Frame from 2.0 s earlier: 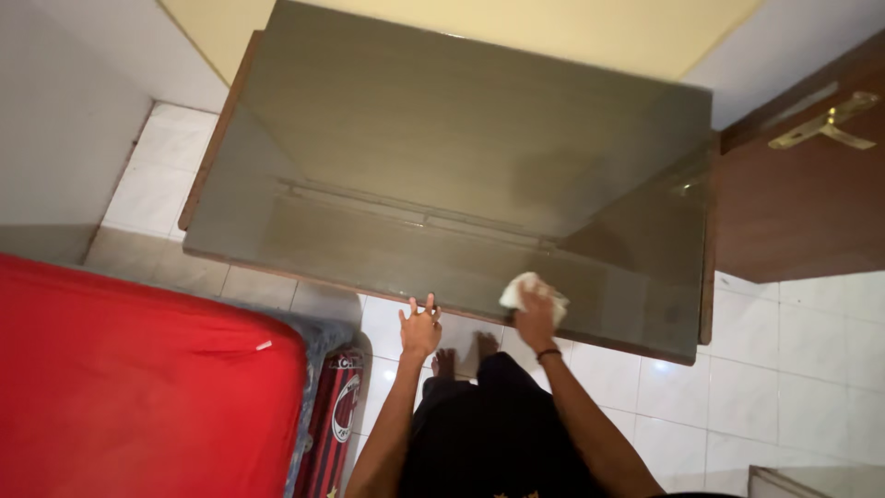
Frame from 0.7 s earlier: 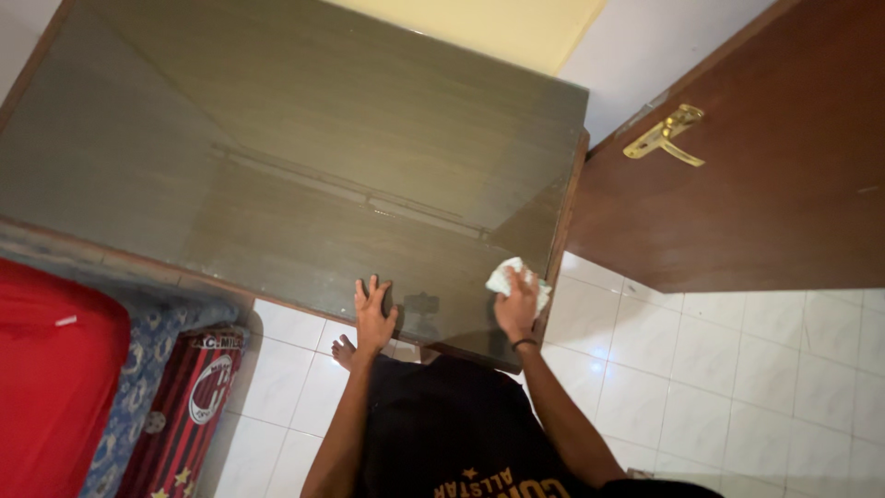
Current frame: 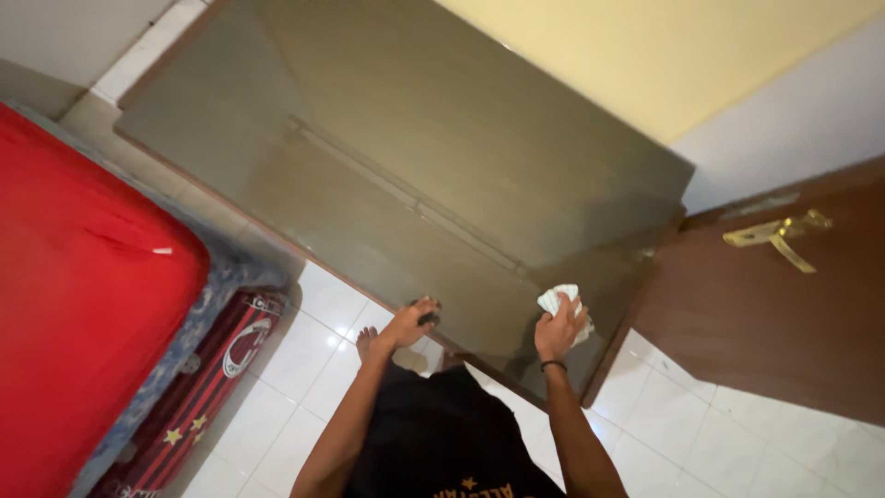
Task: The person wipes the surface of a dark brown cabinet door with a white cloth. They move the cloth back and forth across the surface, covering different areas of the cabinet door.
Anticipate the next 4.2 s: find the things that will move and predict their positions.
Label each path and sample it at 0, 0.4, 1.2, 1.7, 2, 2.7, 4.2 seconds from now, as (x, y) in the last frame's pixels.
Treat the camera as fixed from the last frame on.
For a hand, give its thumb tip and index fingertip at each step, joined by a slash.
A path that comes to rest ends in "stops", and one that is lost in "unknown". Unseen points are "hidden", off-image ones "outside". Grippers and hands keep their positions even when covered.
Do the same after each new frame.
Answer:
white checkered cloth: (566, 311) (457, 275) (381, 173) (287, 142) (249, 136) (225, 105) outside
left hand: (434, 325)/(438, 309) (393, 304)/(396, 284) (344, 225)/(342, 215) (258, 173)/(248, 152) (209, 148)/(194, 123) (173, 93)/(165, 65) outside
right hand: (551, 313)/(563, 287) (446, 290)/(442, 262) (373, 202)/(359, 169) (279, 173)/(265, 143) (244, 159)/(223, 133) (226, 119)/(199, 97) outside

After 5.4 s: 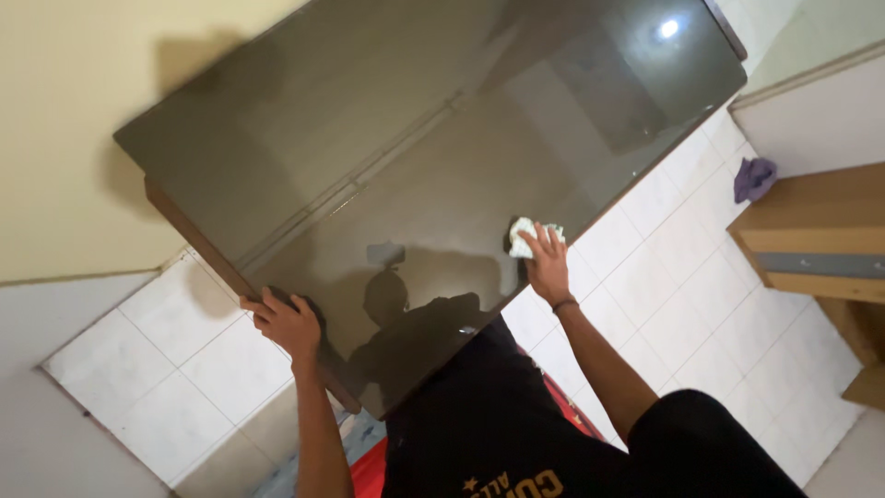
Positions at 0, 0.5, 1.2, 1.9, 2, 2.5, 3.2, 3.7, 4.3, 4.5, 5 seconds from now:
white checkered cloth: (535, 238) (386, 338) (588, 187) (571, 196) (567, 200) (483, 269) (341, 354) (258, 302) (268, 305) (329, 350) (517, 291)
left hand: (293, 297)/(262, 289) (298, 313)/(265, 300) (348, 331)/(328, 324) (412, 324)/(381, 312) (410, 322)/(381, 311) (398, 349)/(386, 339) (308, 412)/(296, 412) (262, 406)/(269, 405) (261, 384)/(271, 385) (267, 379)/(273, 386) (416, 350)/(387, 347)
right hand: (528, 261)/(521, 234) (391, 354)/(367, 354) (575, 197)/(573, 170) (558, 211)/(566, 174) (553, 214)/(559, 178) (494, 284)/(470, 269) (359, 356)/(322, 363) (280, 315)/(234, 306) (285, 322)/(245, 303) (347, 368)/(306, 354) (521, 300)/(502, 292)

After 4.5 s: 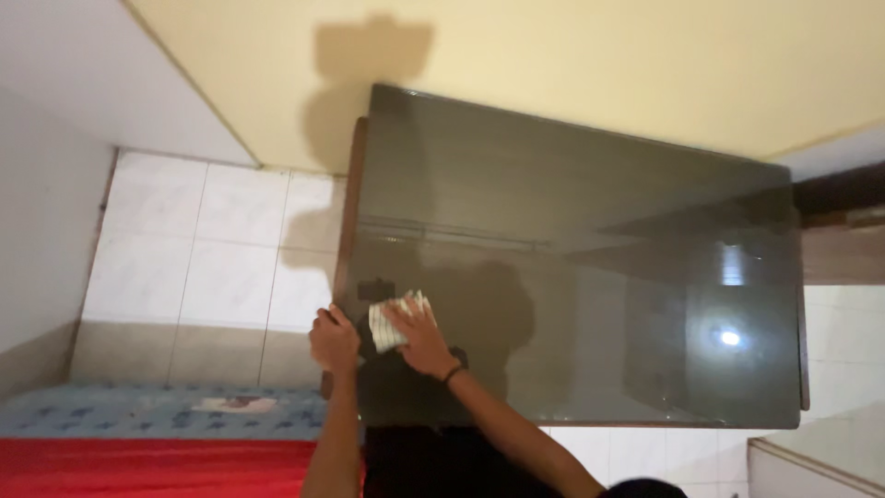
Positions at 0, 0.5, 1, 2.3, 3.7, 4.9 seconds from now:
white checkered cloth: (401, 321) (569, 391) (611, 405) (411, 334) (385, 104) (357, 166)
left hand: (334, 306)/(330, 314) (459, 374)/(444, 354) (486, 407)/(476, 383) (380, 351)/(381, 335) (349, 264)/(332, 246) (333, 265)/(314, 244)
right hand: (401, 346)/(385, 310) (566, 402)/(558, 382) (596, 421)/(602, 388) (411, 356)/(391, 326) (377, 126)/(373, 88) (344, 182)/(345, 157)

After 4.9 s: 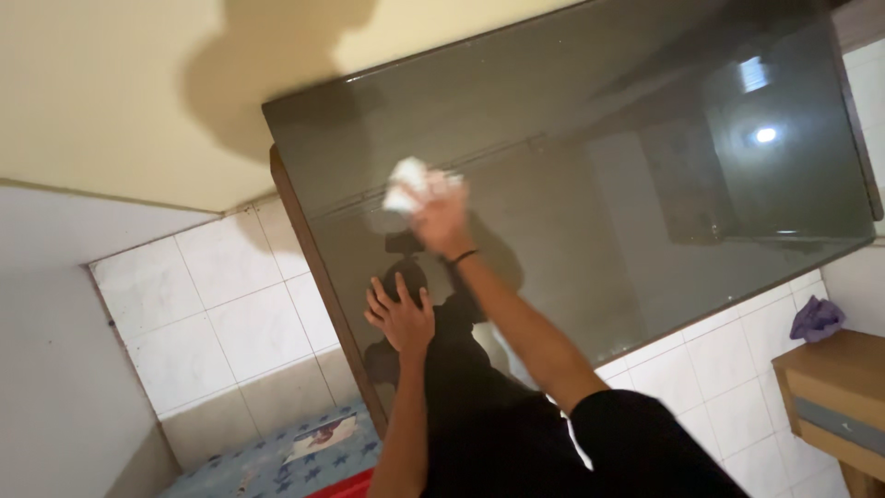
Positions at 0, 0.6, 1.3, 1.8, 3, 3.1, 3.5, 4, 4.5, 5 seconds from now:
white checkered cloth: (420, 187) (512, 248) (620, 294) (566, 362) (770, 302) (742, 302) (713, 324) (873, 268) (842, 276) (792, 282)
left hand: (422, 290)/(397, 275) (394, 320)/(395, 298) (415, 354)/(414, 344) (469, 380)/(464, 358) (595, 345)/(586, 322) (595, 343)/(584, 319) (603, 328)/(590, 310) (711, 312)/(709, 287) (714, 303)/(701, 275) (709, 329)/(698, 308)
right hand: (412, 208)/(406, 182) (495, 270)/(497, 240) (601, 303)/(613, 278) (560, 376)/(547, 362) (756, 318)/(759, 290) (720, 310)/(732, 285) (709, 340)/(695, 318) (844, 271)/(872, 245) (831, 294)/(827, 270) (782, 301)/(776, 284)

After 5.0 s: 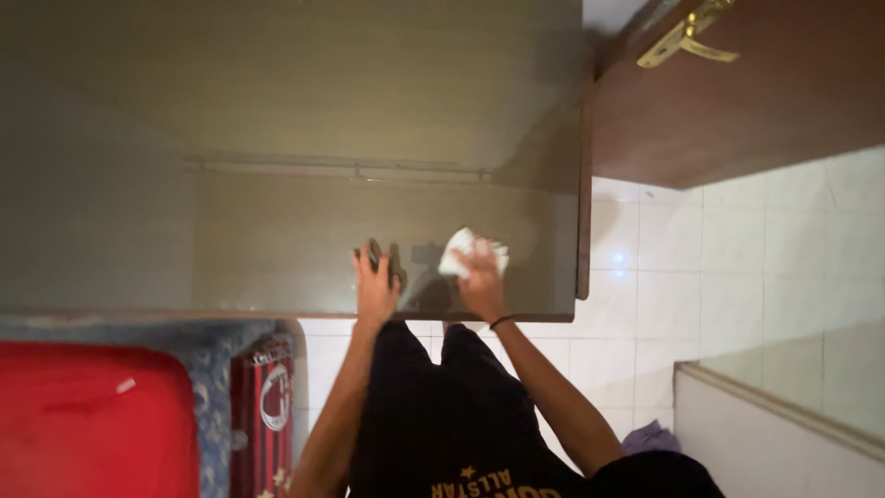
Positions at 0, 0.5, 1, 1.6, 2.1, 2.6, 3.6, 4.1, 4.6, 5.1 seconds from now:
white checkered cloth: (473, 255) (577, 239) (577, 238) (560, 242) (409, 239) (393, 172) (352, 56) (302, 204) (361, 339) (271, 354)
left hand: (396, 276)/(388, 251) (424, 289)/(418, 262) (429, 281)/(426, 256) (398, 298)/(395, 262) (385, 280)/(376, 244) (332, 277)/(330, 266) (148, 242)/(124, 235) (189, 274)/(163, 267) (180, 292)/(156, 263) (198, 357)/(182, 326)
right hand: (464, 271)/(455, 250) (566, 256)/(565, 230) (562, 251)/(566, 223) (539, 235)/(549, 209) (407, 257)/(388, 229) (379, 184)/(374, 148) (330, 65)/(341, 28) (292, 219)/(290, 191) (348, 338)/(364, 318) (259, 371)/(252, 346)

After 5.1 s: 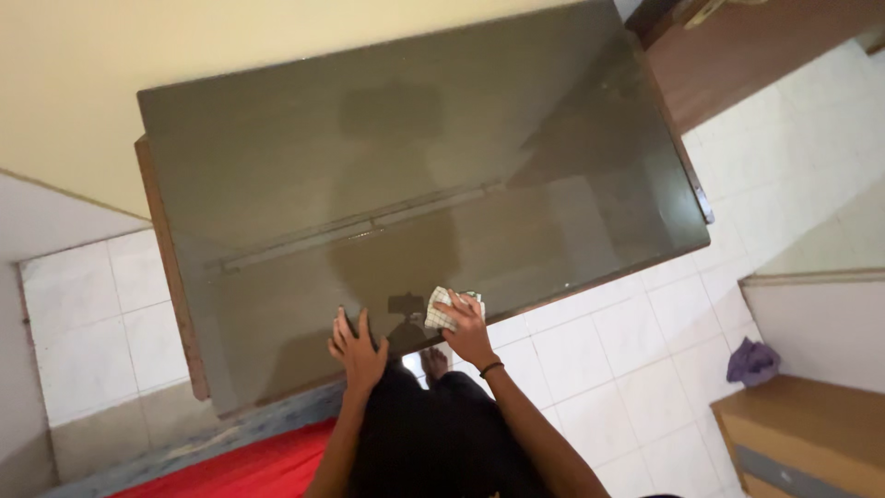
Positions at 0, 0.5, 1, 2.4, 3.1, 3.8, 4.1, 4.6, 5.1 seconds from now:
white checkered cloth: (454, 308) (509, 307) (534, 289) (428, 221) (440, 221) (239, 252) (264, 240) (345, 209) (365, 206)
left hand: (384, 338)/(363, 311) (406, 339)/(396, 316) (380, 320)/(377, 312) (226, 257)/(211, 232) (223, 265)/(211, 248) (214, 246)/(228, 232) (201, 243)/(217, 223) (169, 243)/(184, 171) (177, 246)/(188, 171)
right hand: (447, 328)/(435, 305) (500, 326)/(494, 304) (520, 299)/(520, 273) (417, 233)/(422, 204) (427, 221)/(446, 198) (209, 263)/(236, 237) (241, 246)/(270, 227) (326, 207)/(352, 193) (348, 207)/(370, 185)

